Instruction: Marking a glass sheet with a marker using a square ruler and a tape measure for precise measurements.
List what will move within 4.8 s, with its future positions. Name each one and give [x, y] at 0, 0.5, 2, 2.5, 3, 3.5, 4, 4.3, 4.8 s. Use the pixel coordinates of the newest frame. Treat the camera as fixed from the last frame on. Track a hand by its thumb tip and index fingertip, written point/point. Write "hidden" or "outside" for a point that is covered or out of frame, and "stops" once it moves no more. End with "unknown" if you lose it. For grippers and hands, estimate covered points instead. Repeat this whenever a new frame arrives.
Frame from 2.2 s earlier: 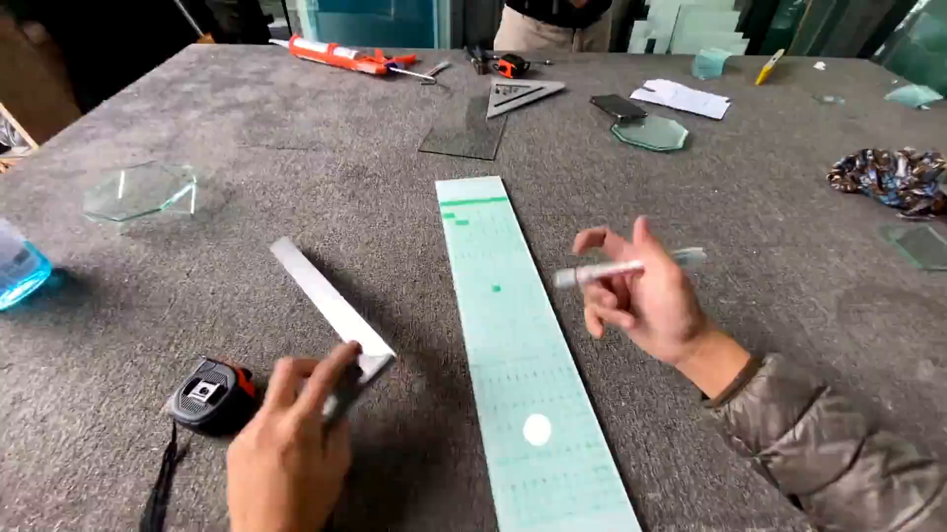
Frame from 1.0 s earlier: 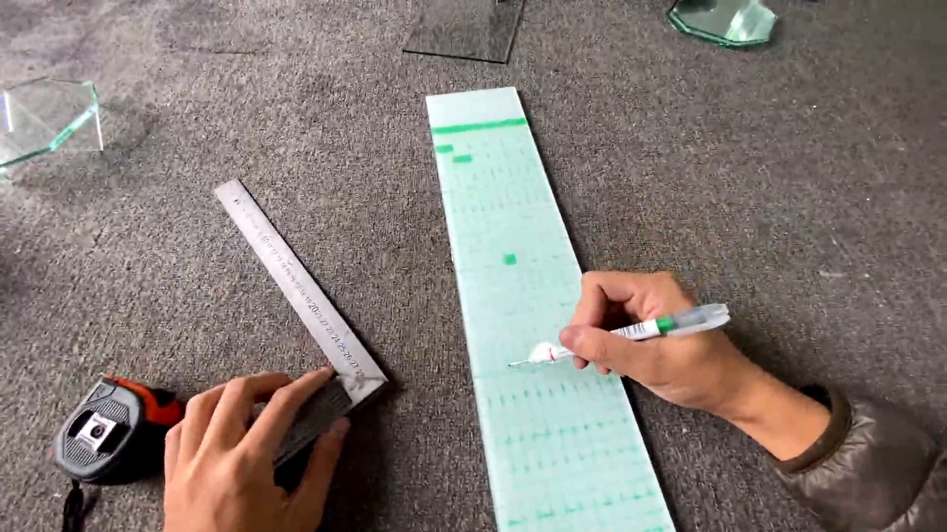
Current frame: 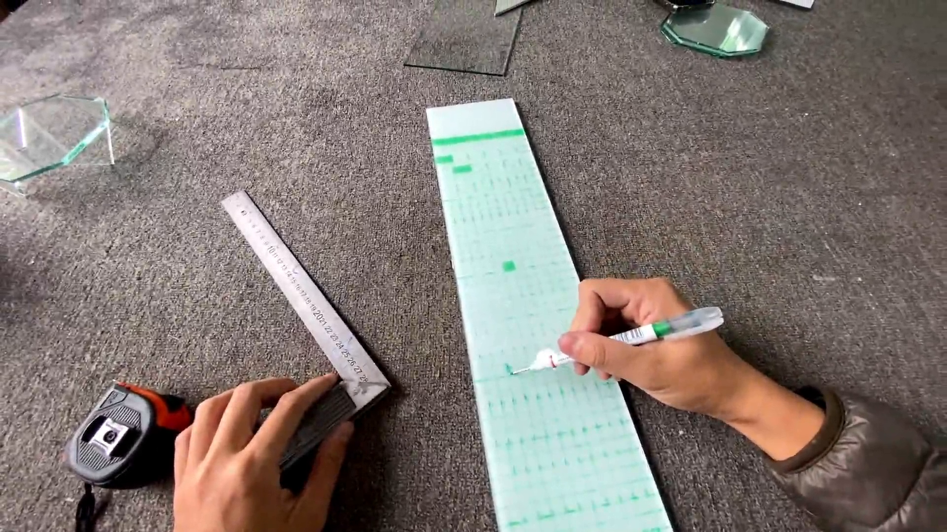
white and green marker pen: [624, 340] [627, 337] [625, 331] [628, 332] [621, 337] [624, 338] [629, 335] [635, 322] [709, 318]
right hand: [559, 345]/[590, 361] [561, 338]/[594, 356] [562, 330]/[592, 345] [563, 333]/[596, 350] [554, 341]/[590, 354] [558, 344]/[590, 358] [562, 338]/[596, 353] [570, 323]/[601, 337] [675, 306]/[664, 315]

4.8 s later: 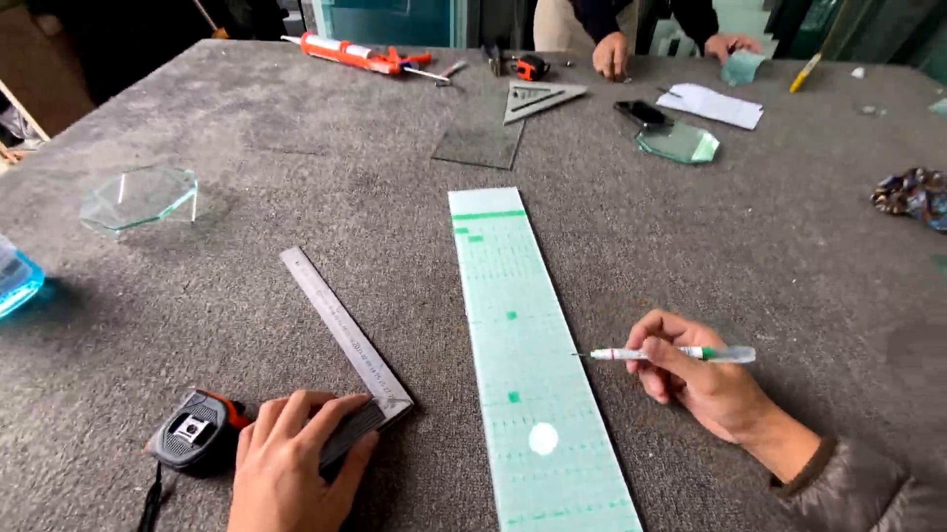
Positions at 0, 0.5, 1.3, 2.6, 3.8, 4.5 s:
white and green marker pen: [669, 355] [641, 378] stops
right hand: [642, 344]/[635, 353] [602, 374]/[614, 390] [595, 380]/[614, 396] [597, 379]/[611, 393] [598, 382]/[615, 395] [598, 376]/[619, 392]

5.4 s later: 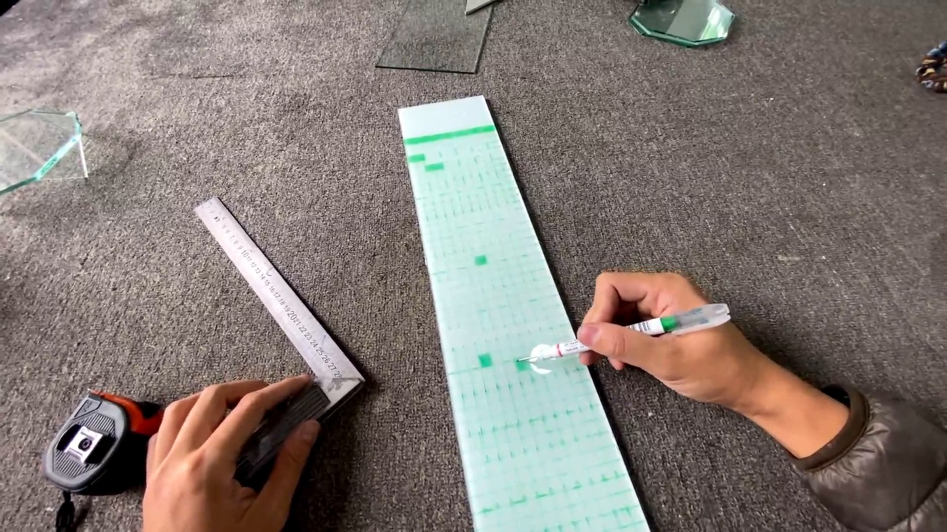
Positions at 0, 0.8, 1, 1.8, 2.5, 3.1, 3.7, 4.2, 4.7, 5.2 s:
white and green marker pen: [630, 334] [630, 336] [632, 336] [638, 332] [657, 296] [665, 326] [660, 340] stops
right hand: [580, 335]/[599, 349] [579, 341]/[603, 355] [578, 341]/[601, 355] [585, 334]/[613, 351] [615, 294]/[622, 309] [613, 324]/[641, 340] [604, 343]/[637, 359] stops

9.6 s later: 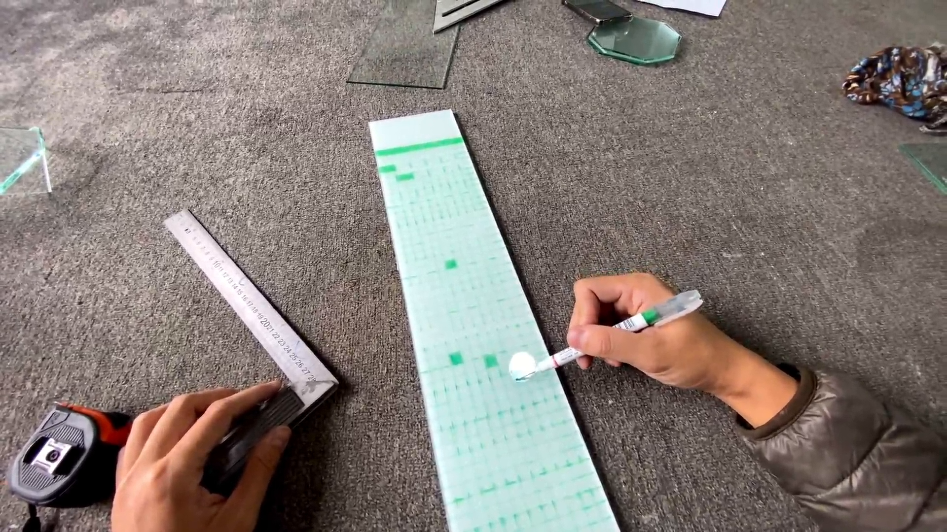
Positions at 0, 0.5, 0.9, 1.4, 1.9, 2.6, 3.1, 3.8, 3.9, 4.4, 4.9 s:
white and green marker pen: [616, 331] [620, 331] [599, 326] [584, 348] [583, 351] [584, 354] [586, 352] stops
right hand: [567, 341]/[596, 349] [572, 337]/[600, 348] [557, 328]/[573, 339] [534, 352]/[561, 364] [533, 357]/[557, 369] [535, 361]/[557, 373] [535, 360]/[558, 371] [537, 357]/[565, 368] stops

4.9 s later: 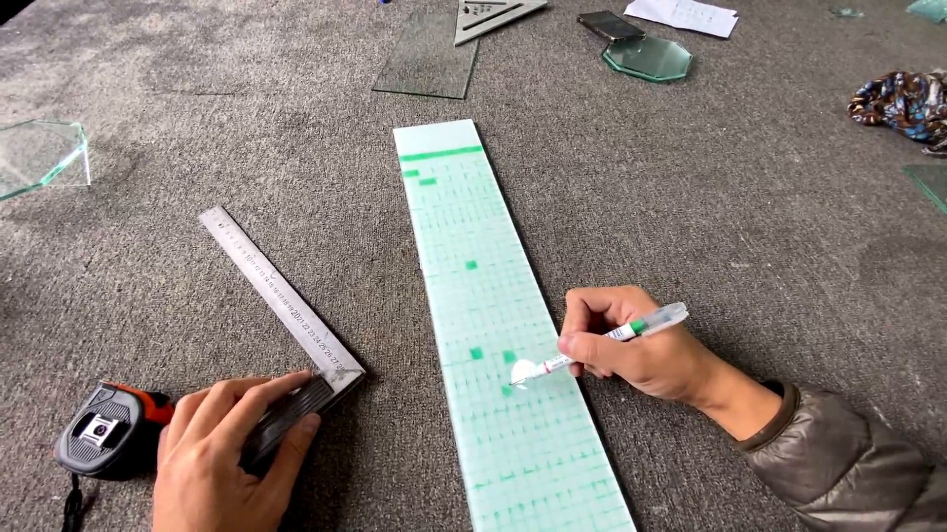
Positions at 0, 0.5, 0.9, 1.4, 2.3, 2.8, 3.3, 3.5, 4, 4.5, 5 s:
white and green marker pen: [607, 341] [603, 342] [602, 347] [601, 347] [605, 341] [602, 343] [601, 347] [606, 344] [626, 298] [644, 336] [618, 404]
black and orange tape measure with wrist strap: [112, 430] [112, 430] [112, 430] [112, 430] [112, 430] [112, 430] [112, 430] [112, 430] [112, 430] [414, 473] [523, 457]
left hand: [316, 418]/[307, 376] [313, 419]/[307, 376] [313, 418]/[306, 376] [312, 418]/[305, 375] [311, 419]/[304, 376] [311, 418]/[304, 375] [309, 421]/[303, 378] [309, 420]/[304, 378] [159, 433]/[93, 393] [450, 526]/[422, 397] [565, 491]/[530, 418]
right hand: [558, 344]/[581, 356] [554, 347]/[575, 355] [551, 356]/[575, 367] [551, 355]/[573, 364] [558, 345]/[584, 358] [554, 349]/[577, 360] [553, 355]/[578, 363] [556, 354]/[581, 363] [612, 266]/[574, 311] [589, 362]/[614, 355] [556, 442]/[605, 410]

